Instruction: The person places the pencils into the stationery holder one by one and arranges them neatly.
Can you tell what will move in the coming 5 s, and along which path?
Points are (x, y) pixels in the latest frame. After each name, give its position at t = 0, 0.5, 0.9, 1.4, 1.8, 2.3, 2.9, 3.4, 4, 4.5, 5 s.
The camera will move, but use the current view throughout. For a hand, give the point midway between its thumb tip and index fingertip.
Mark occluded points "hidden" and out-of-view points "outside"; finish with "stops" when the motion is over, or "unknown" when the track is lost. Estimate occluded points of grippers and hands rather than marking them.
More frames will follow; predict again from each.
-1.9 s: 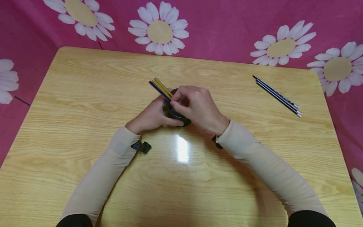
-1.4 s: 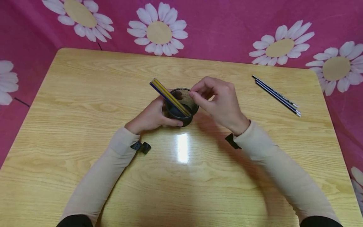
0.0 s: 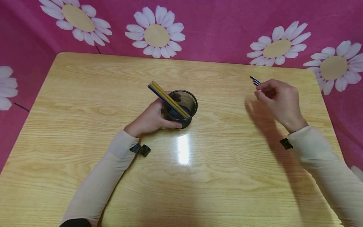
black pencil: (256, 84) (256, 84) (256, 84) (267, 93) (267, 92) (267, 92) (267, 95) (266, 93) (260, 90) (250, 92) (241, 94)
right hand: (255, 91) (267, 92) (268, 94) (270, 96) (270, 96) (271, 96) (270, 98) (268, 96) (260, 92) (249, 91) (241, 92)

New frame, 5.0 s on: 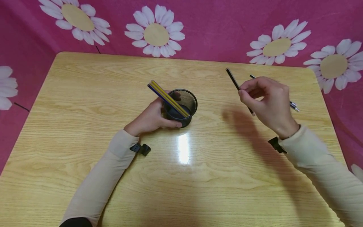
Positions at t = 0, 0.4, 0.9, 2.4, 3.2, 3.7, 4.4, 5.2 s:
black pencil: (240, 92) (228, 91) (213, 91) (175, 91) (168, 98) (165, 99) stops
right hand: (241, 91) (229, 91) (216, 93) (180, 92) (174, 99) (170, 101) (170, 104) (185, 96)

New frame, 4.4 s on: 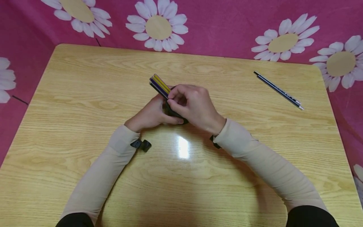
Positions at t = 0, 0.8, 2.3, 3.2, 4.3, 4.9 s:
right hand: (173, 101) (187, 93) (237, 92) (253, 91) (269, 87) (271, 88)

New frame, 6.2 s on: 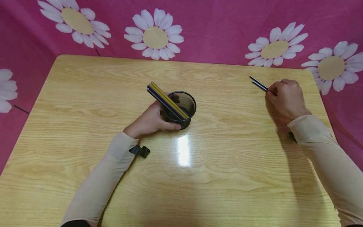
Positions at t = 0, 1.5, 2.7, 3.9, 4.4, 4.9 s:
dark blue pencil: (265, 91) (257, 91) (216, 97) (186, 73) (178, 83) (176, 90)
right hand: (268, 93) (259, 92) (220, 96) (193, 76) (183, 84) (179, 89)

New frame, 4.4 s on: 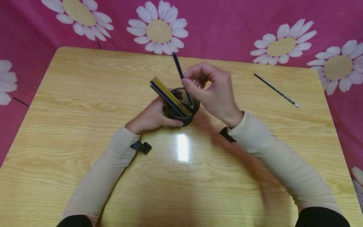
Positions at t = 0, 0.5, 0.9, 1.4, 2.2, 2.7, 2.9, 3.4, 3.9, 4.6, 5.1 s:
dark blue pencil: (183, 80) (180, 87) (176, 90) (174, 93) stops
right hand: (188, 80) (183, 86) (180, 89) (177, 92) (182, 90) (205, 81) (216, 79) (244, 78) (263, 77) (276, 81) (275, 87)

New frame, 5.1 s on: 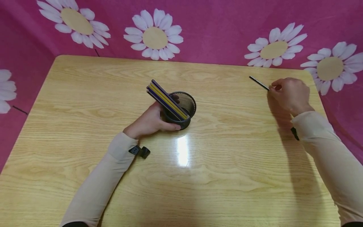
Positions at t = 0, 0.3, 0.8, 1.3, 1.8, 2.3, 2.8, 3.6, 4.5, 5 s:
black pencil with white lettering: (268, 90) (269, 90) (271, 89) (264, 89) (250, 90) (234, 90) (216, 89) (190, 83) (172, 91) (170, 94)
right hand: (270, 88) (270, 91) (272, 90) (264, 89) (251, 91) (237, 93) (222, 94) (200, 91) (180, 94) (178, 97)

